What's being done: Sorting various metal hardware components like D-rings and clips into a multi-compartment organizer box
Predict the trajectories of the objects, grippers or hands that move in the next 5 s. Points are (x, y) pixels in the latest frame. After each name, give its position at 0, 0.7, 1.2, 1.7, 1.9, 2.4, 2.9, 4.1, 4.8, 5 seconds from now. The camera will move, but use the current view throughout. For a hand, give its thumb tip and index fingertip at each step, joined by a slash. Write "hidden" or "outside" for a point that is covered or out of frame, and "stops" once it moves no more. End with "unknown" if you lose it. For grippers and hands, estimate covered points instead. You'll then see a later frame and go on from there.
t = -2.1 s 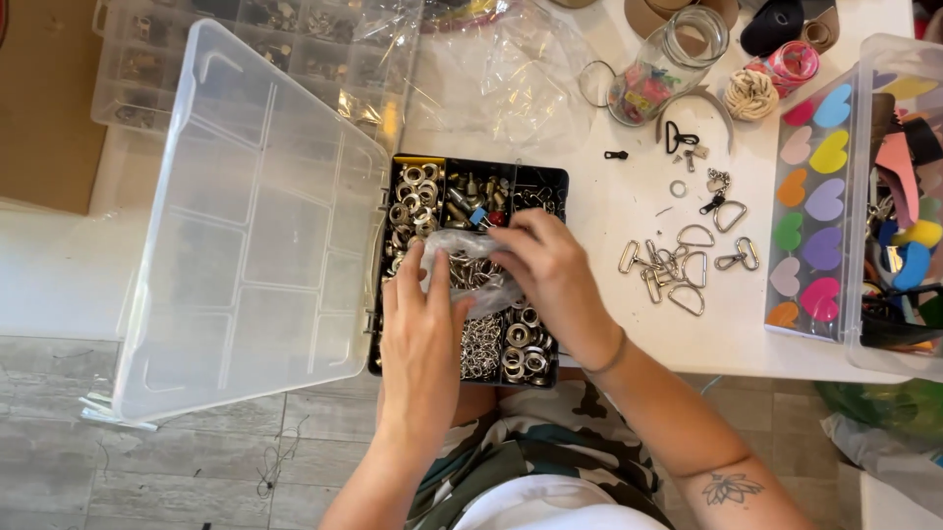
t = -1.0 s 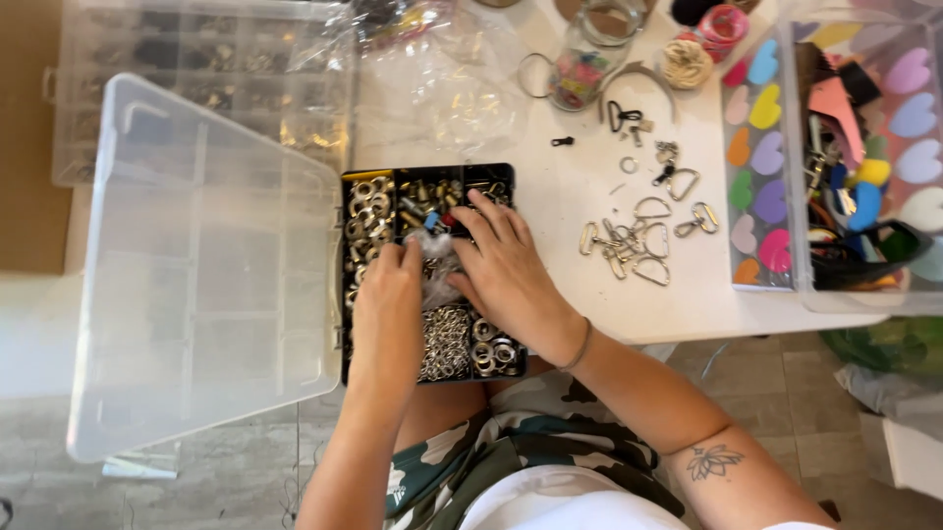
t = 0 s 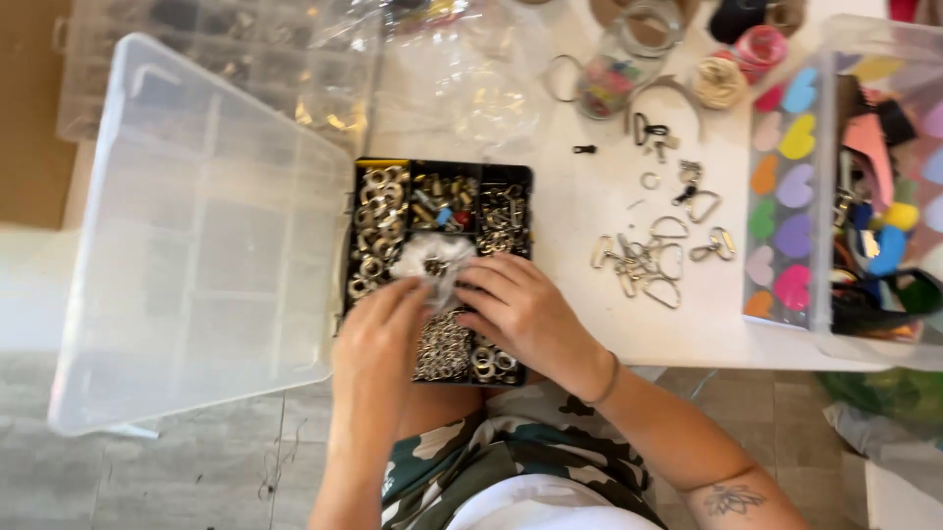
black organizer box with clear lid and yellow handle: (439, 272) (439, 272) (441, 275) (428, 274) (428, 271) (429, 269) (434, 265) (449, 404) (56, 496) (33, 487)
small plastic bag of metal parts: (435, 268) (428, 272) (428, 272) (428, 272) (428, 272) (428, 272) (428, 272) (432, 407) (26, 495) (6, 482)
frosted yellowish box of rivets: (222, 272) (222, 272) (222, 272) (222, 272) (222, 272) (222, 272) (222, 272) (222, 272) (228, 264) (274, 268)
left hand: (424, 310)/(428, 294) (269, 428)/(133, 460) (508, 408)/(491, 337) (536, 294)/(535, 224) (533, 290)/(536, 219) (524, 274)/(536, 214) (519, 276)/(495, 221) (367, 503)/(365, 437) outside outside/(103, 526)
right hand: (452, 316)/(455, 297) (457, 308)/(440, 285) (559, 209)/(546, 184) (530, 243)/(529, 217) (541, 242)/(529, 226) (546, 248)/(534, 212) (558, 246)/(564, 202) (569, 356)/(557, 328) (245, 379)/(176, 319) (290, 351)/(235, 311)

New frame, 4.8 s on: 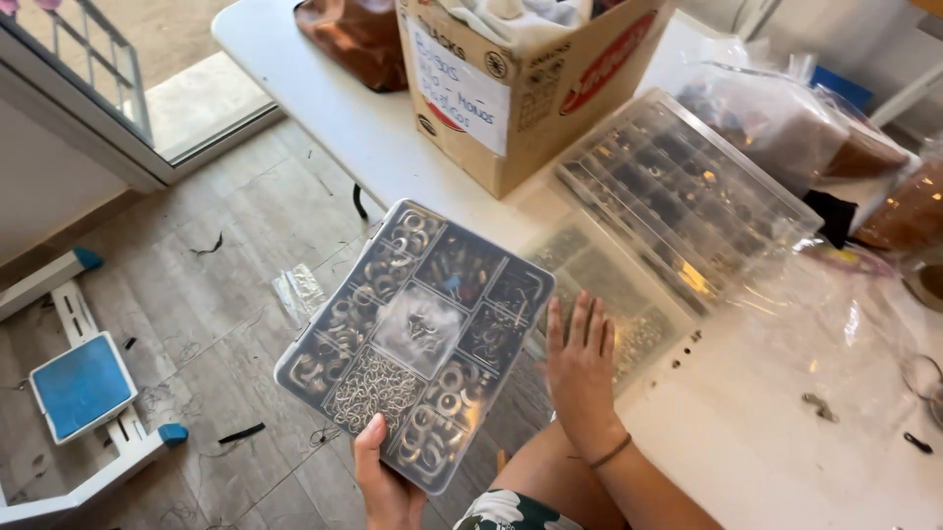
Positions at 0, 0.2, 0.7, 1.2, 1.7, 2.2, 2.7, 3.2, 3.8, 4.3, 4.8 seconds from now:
black organizer box with clear lid and yellow handle: (417, 342) (410, 324) (489, 268) (501, 282) (533, 263) stops
small plastic bag of metal parts: (418, 328) (414, 311) (493, 260) (503, 278) (538, 259) (541, 257) (541, 257) (541, 257) (541, 257) (541, 257) hidden
frosted yellowish box of rivets: (601, 294) (628, 320) (662, 334) (682, 351) (704, 364) (704, 364) (704, 364) (704, 364) (683, 373) (682, 402) (597, 283)
large clear organizer box of zipper pulls: (687, 196) (687, 196) (687, 196) (687, 196) (685, 185) (675, 187) (678, 184) (852, 305) outside outside outside
left hand: (376, 420)/(411, 403) (377, 394)/(403, 381) (449, 314)/(460, 321) (459, 334)/(462, 339) (495, 307)/(485, 315) (635, 449)/(589, 391) (627, 412)/(603, 374) (670, 407)/(681, 404) (648, 417)/(602, 355) (616, 402)/(597, 378) (541, 338)/(510, 296)
right hand: (533, 367)/(561, 302) (582, 378)/(594, 327) (622, 394)/(632, 345) (633, 421)/(651, 367) (743, 279)/(758, 267) (772, 234)/(756, 244) (756, 221)/(748, 226) outside outside outside outside

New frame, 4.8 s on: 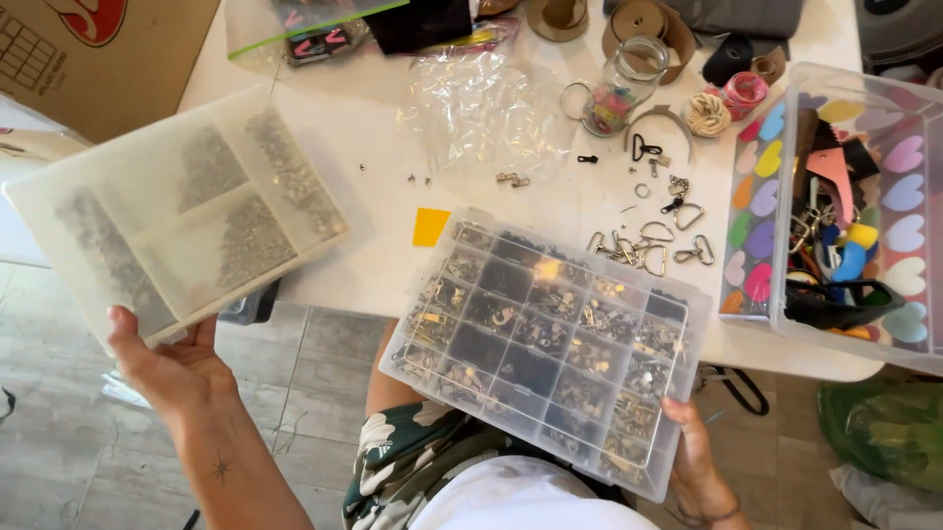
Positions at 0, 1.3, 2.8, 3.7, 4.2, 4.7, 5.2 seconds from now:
large clear organizer box of zipper pulls: (548, 350) (440, 223) (452, 214) (463, 250) stops
left hand: (120, 311)/(116, 284) (365, 312)/(302, 277) (346, 122)/(338, 129) (338, 251)/(346, 208) (333, 265)/(336, 224) (343, 246)/(340, 214) (388, 233)/(437, 229)
right hand: (665, 402)/(646, 387) (516, 326)/(507, 252) (621, 137)/(639, 119) (479, 205)/(480, 201) (480, 215)/(460, 210) (457, 205)/(458, 195) (438, 233)/(427, 221)

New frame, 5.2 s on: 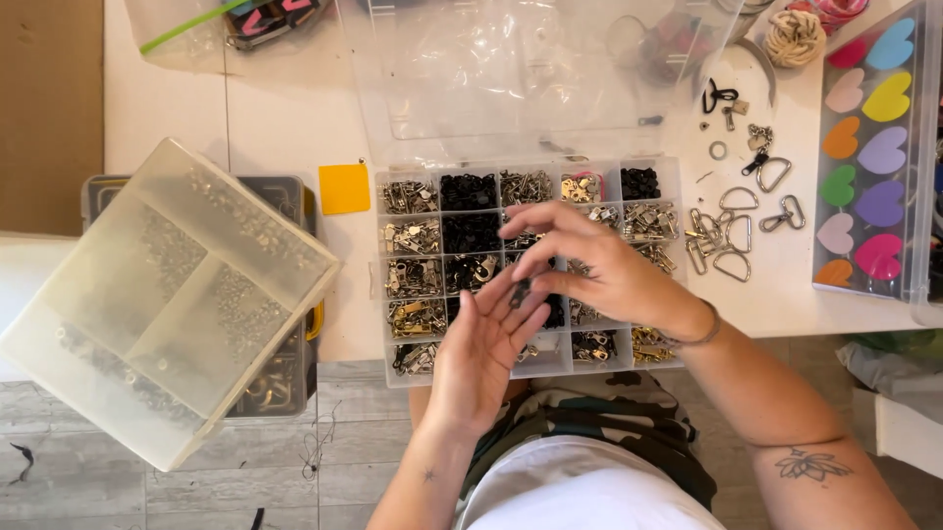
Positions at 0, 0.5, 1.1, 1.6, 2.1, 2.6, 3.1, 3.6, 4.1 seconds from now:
bunch of black zipper pulls: (519, 296) (424, 310) (452, 315) (457, 315) (497, 288) (479, 309) (475, 303) (461, 303) (497, 298)
left hand: (465, 295)/(510, 265) (361, 328)/(414, 281) (389, 322)/(446, 284) (397, 320)/(455, 281) (421, 292)/(492, 252) (475, 325)/(470, 272) (489, 326)/(463, 271) (472, 313)/(459, 272) (499, 306)/(493, 267)
right hand: (529, 286)/(516, 276) (539, 238)/(535, 226) (518, 241)/(526, 238) (525, 238)/(528, 228) (531, 236)/(528, 227) (522, 241)/(525, 235) (523, 226)/(505, 243) (516, 236)/(513, 227) (520, 229)/(518, 224)

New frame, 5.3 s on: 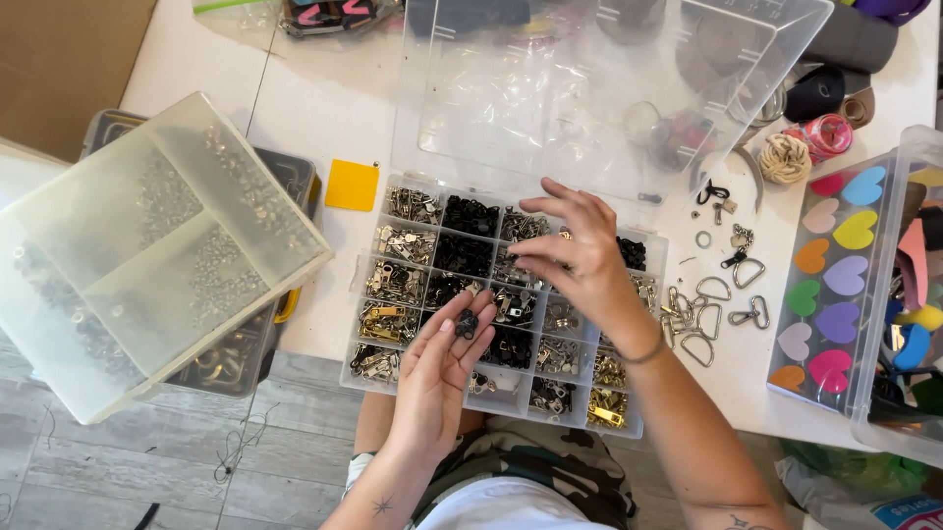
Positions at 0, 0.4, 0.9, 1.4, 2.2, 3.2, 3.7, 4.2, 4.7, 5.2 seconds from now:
bunch of black zipper pulls: (466, 324) (516, 331) (509, 341) (410, 328) (419, 343) (441, 357) (455, 370) (450, 371) (477, 374) (444, 374)
left hand: (453, 326)/(470, 293) (500, 339)/(514, 303) (492, 347)/(503, 310) (388, 338)/(401, 302) (394, 352)/(411, 317) (412, 366)/(433, 334) (439, 366)/(461, 346) (429, 356)/(455, 346) (440, 357)/(483, 342) (415, 359)/(448, 342)
right hand: (514, 264)/(513, 250) (536, 326)/(524, 314) (537, 325)/(521, 313) (522, 358)/(502, 343) (523, 329)/(527, 326) (528, 313)/(525, 312) (516, 320)/(517, 306) (511, 305)/(511, 311) (508, 345)/(513, 328) (515, 307)/(518, 318)

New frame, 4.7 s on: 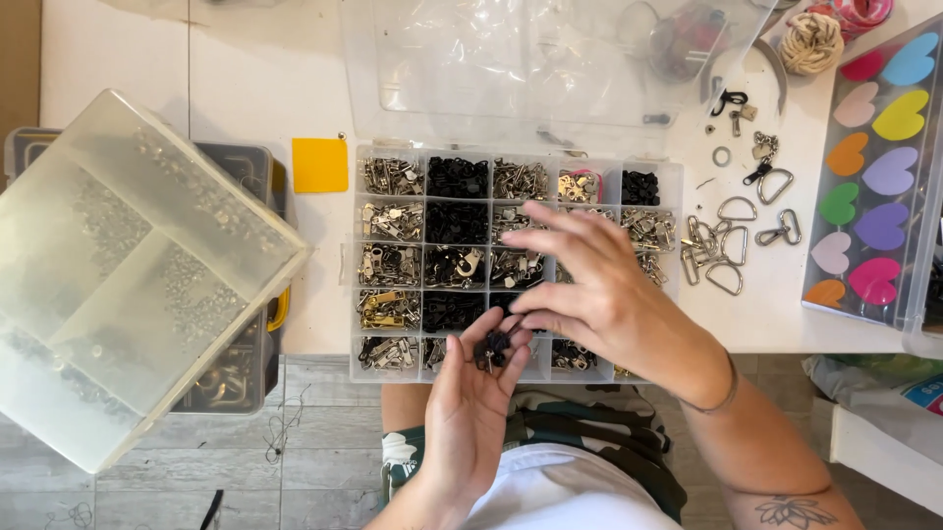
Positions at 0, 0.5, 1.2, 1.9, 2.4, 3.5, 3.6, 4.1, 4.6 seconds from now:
bunch of black zipper pulls: (492, 349) (457, 354) (494, 335) (451, 345) (471, 338) (447, 342) (447, 343) (448, 340) (490, 324)
left hand: (449, 339)/(493, 313) (424, 345)/(456, 319) (460, 327)/(495, 299) (419, 337)/(447, 309) (440, 327)/(472, 301) (418, 327)/(442, 305) (418, 327)/(443, 306) (418, 326)/(445, 303) (460, 309)/(492, 286)
right hand: (520, 317)/(523, 298) (522, 270)/(527, 283) (523, 310)/(522, 295) (547, 277)/(544, 286) (519, 291)/(528, 279) (545, 277)/(543, 272) (539, 277)/(546, 280) (520, 274)/(536, 279) (540, 295)/(528, 289)

